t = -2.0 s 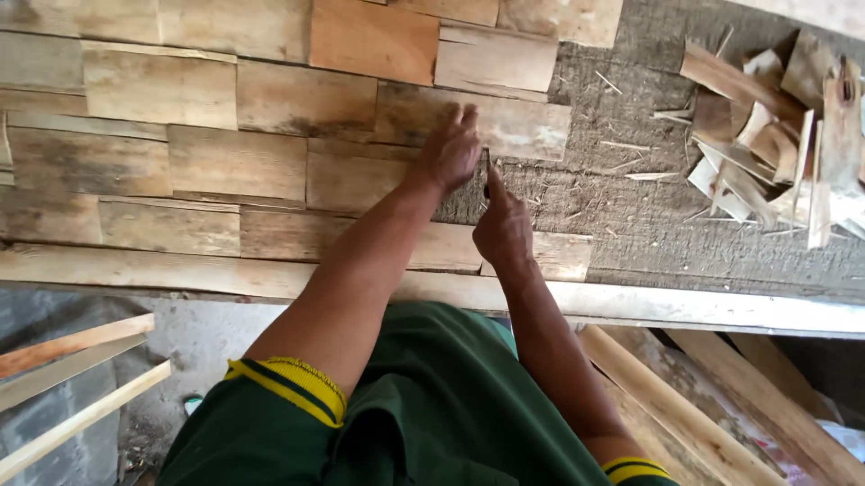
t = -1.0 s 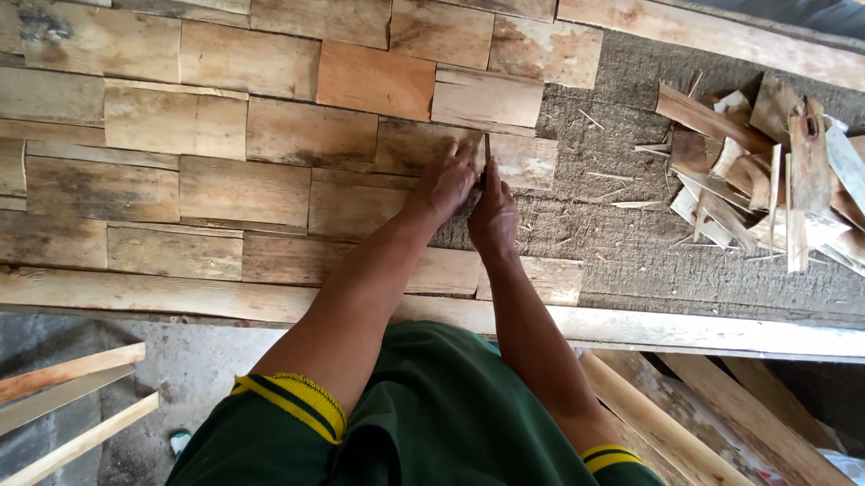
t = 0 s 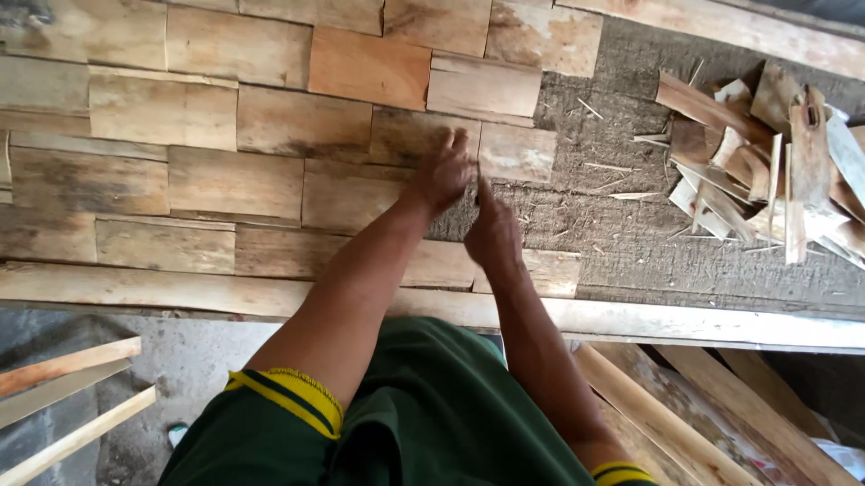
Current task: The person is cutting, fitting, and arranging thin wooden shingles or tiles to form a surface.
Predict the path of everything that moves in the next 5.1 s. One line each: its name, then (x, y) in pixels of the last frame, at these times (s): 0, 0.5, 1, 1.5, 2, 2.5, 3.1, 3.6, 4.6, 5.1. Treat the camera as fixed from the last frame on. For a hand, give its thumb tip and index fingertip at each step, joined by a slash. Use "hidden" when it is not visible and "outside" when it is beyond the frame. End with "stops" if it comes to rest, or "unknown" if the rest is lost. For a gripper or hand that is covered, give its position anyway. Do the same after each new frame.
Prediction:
red utility knife: (480, 184) (547, 190) (555, 164) (603, 199) (658, 243) (559, 212) (547, 204) stops
small white-blotched wood piece: (518, 153) (518, 153) (513, 165) (554, 184) (619, 204) stops
thin narrow wood strip: (487, 116) (487, 116) (487, 116) (487, 116) (487, 116) (487, 116) (487, 116) (465, 117) stops
left hand: (467, 160)/(465, 159) (465, 169)/(457, 172) (464, 169)/(457, 173) (454, 151)/(449, 150) (456, 207)/(456, 180) (390, 267)/(367, 241) (417, 178)/(402, 142) (413, 147)/(404, 107) stops
right hand: (485, 217)/(479, 174) (536, 208)/(543, 200) (538, 180)/(564, 174) (570, 204)/(573, 207) (646, 244)/(649, 252) (562, 211)/(563, 201) (524, 138)/(522, 131) (514, 131)/(518, 129) (512, 118)/(515, 124) (515, 112)/(514, 123)

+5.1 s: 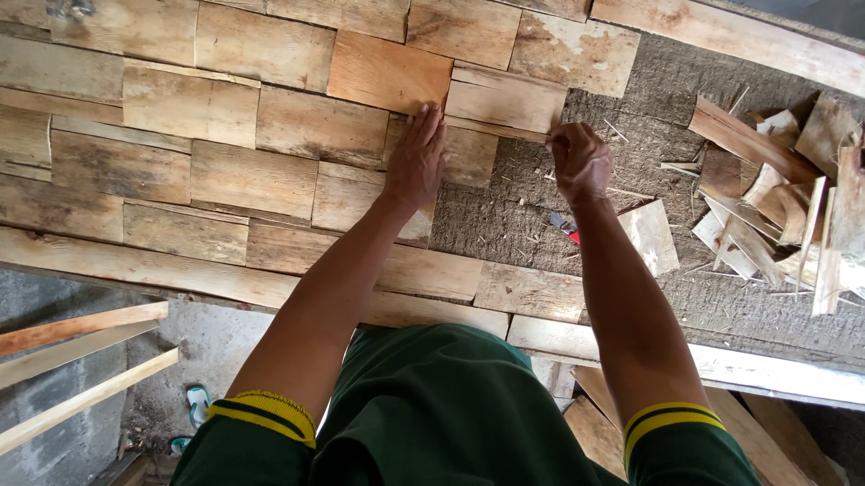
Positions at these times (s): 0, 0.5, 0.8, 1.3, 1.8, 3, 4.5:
thin narrow wood strip: (496, 130) (497, 131) (497, 131) (498, 132) (497, 131) (534, 139) (534, 139)
left hand: (447, 150)/(441, 112) (446, 151)/(441, 112) (446, 153)/(440, 114) (446, 152)/(440, 113) (446, 152)/(440, 113) (361, 307)/(305, 307) (422, 327)/(390, 292)
right hand: (555, 129)/(553, 139) (556, 130)/(557, 141) (561, 129)/(557, 145) (562, 131)/(558, 144) (561, 139)/(558, 143) (611, 255)/(608, 254) (481, 307)/(506, 266)

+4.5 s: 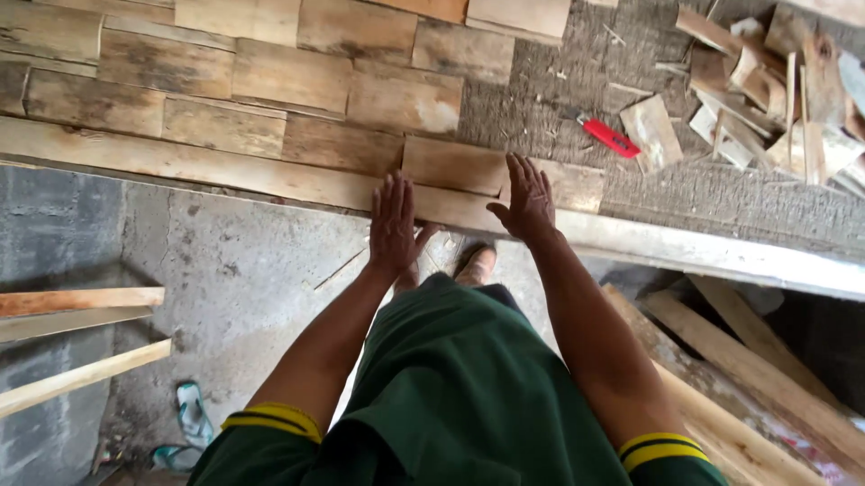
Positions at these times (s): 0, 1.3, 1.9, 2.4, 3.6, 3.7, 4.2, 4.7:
left hand: (436, 226)/(406, 182) (389, 215)/(349, 191) (388, 212)/(347, 188) (369, 205)/(329, 184) (379, 317)/(363, 317) (379, 315)/(359, 309) (456, 249)/(450, 256) (526, 81)/(527, 86)
right hand: (490, 212)/(510, 161) (518, 250)/(546, 216) (511, 257)/(534, 225) (510, 258)/(529, 223) (515, 331)/(520, 325) (518, 330)/(522, 324) (554, 331)/(556, 325) (588, 363)/(591, 358)

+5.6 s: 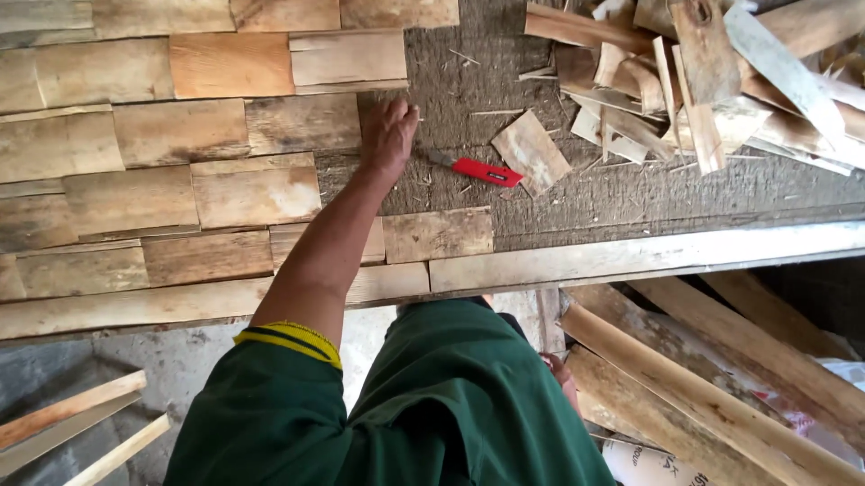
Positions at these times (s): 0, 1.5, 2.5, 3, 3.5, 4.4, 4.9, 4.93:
reddish-brown wood strip: (581, 31) (581, 31) (581, 31) (581, 31) (581, 31) (581, 31) (572, 48) (569, 46)
left hand: (410, 119)/(412, 117) (404, 120)/(411, 120) (601, 172)/(598, 174) (464, 135)/(463, 134) (458, 88)/(462, 73) (552, 131)/(555, 131) (493, 57)/(478, 45) (490, 56)/(477, 46)
right hand: (537, 363)/(538, 356) (543, 343)/(545, 339) (643, 292)/(628, 277) (632, 309)/(613, 291) (618, 307)/(605, 285) (609, 300)/(597, 276) stops

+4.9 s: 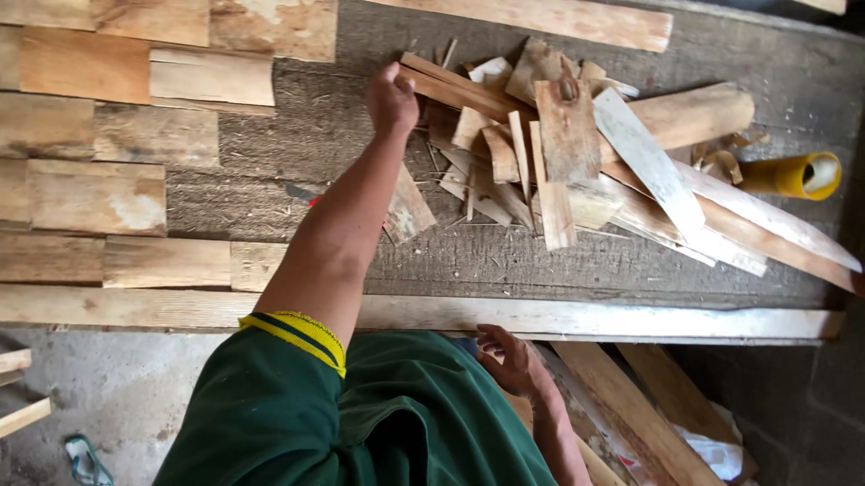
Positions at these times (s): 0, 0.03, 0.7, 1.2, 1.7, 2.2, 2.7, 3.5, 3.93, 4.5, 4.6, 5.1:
red utility knife: (314, 201) (314, 201) (314, 201) (314, 201) (314, 201) (314, 201) (314, 201) (314, 201) (327, 218) (390, 202) (384, 205) (444, 171)
small white-blotched wood piece: (407, 209) (407, 209) (407, 209) (407, 209) (407, 209) (407, 209) (407, 209) (407, 209) (407, 209) (401, 199) (399, 198) (432, 194)
long wide tan veneer strip: (683, 117) (683, 117) (683, 117) (683, 117) (694, 139) (655, 156) (639, 106) (227, 194) (18, 323) (94, 247) (99, 245) (125, 226)
reddish-brown wood strip: (456, 89) (455, 86) (445, 131) (455, 155) (424, 162) stops
knotty notched wood piece: (568, 131) (568, 131) (568, 131) (568, 131) (581, 166) (614, 198) (607, 219) (613, 229) stops
left hand: (406, 76)/(393, 62) (406, 75)/(394, 62) (392, 124)/(385, 112) (397, 150)/(381, 137) (504, 200)/(493, 197) (491, 187)/(492, 185) (430, 94)/(433, 96) (168, 211)/(142, 219) (73, 332)/(41, 337) (105, 296)/(80, 293) (108, 296)/(83, 292) (108, 308)/(83, 306)
right hand: (479, 353)/(479, 326) (478, 354)/(479, 326) (474, 341)/(477, 313) (546, 263)/(543, 257) (524, 236)/(578, 179) (609, 250)/(619, 222) (624, 265)/(614, 234) (427, 238)/(425, 223) (367, 222)/(357, 195) (413, 220)/(429, 196) (412, 218)/(422, 194) (465, 190)/(470, 188)

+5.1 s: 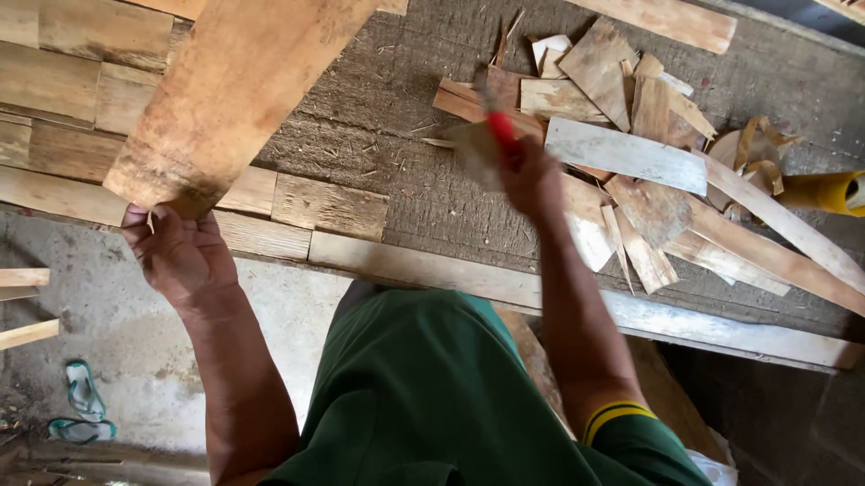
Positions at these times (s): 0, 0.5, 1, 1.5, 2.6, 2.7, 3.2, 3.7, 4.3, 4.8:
red utility knife: (500, 127) (565, 183) (590, 222) (588, 230) (519, 230) (492, 238) (375, 176) (382, 168) (394, 159) (393, 155)
small white-blotched wood piece: (478, 154) (616, 70) stops
long wide tan veneer strip: (250, 81) (281, 99) (377, 98) (424, 111) (362, 72) (392, 66) (377, 151) (382, 144) (408, 139) (386, 139)
knotty notched wood piece: (651, 211) (651, 211) (651, 201) (672, 178) (672, 178) (672, 178) hidden hidden hidden hidden
left hand: (163, 208)/(141, 201) (180, 216)/(156, 209) (211, 202)/(189, 191) (236, 205)/(216, 193) (146, 97)/(118, 88) (162, 96)/(141, 82) (243, 128)/(238, 111) (255, 127)/(249, 110) (242, 190)/(235, 169) (297, 185)/(271, 145)
right hand: (508, 158)/(512, 157) (566, 200)/(583, 194) (613, 223)/(613, 197) (601, 229)/(609, 221) (529, 233)/(526, 228) (504, 230)/(499, 221) (386, 201)/(389, 132) (393, 202)/(396, 131) (404, 190)/(408, 121) (403, 187)/(404, 120)

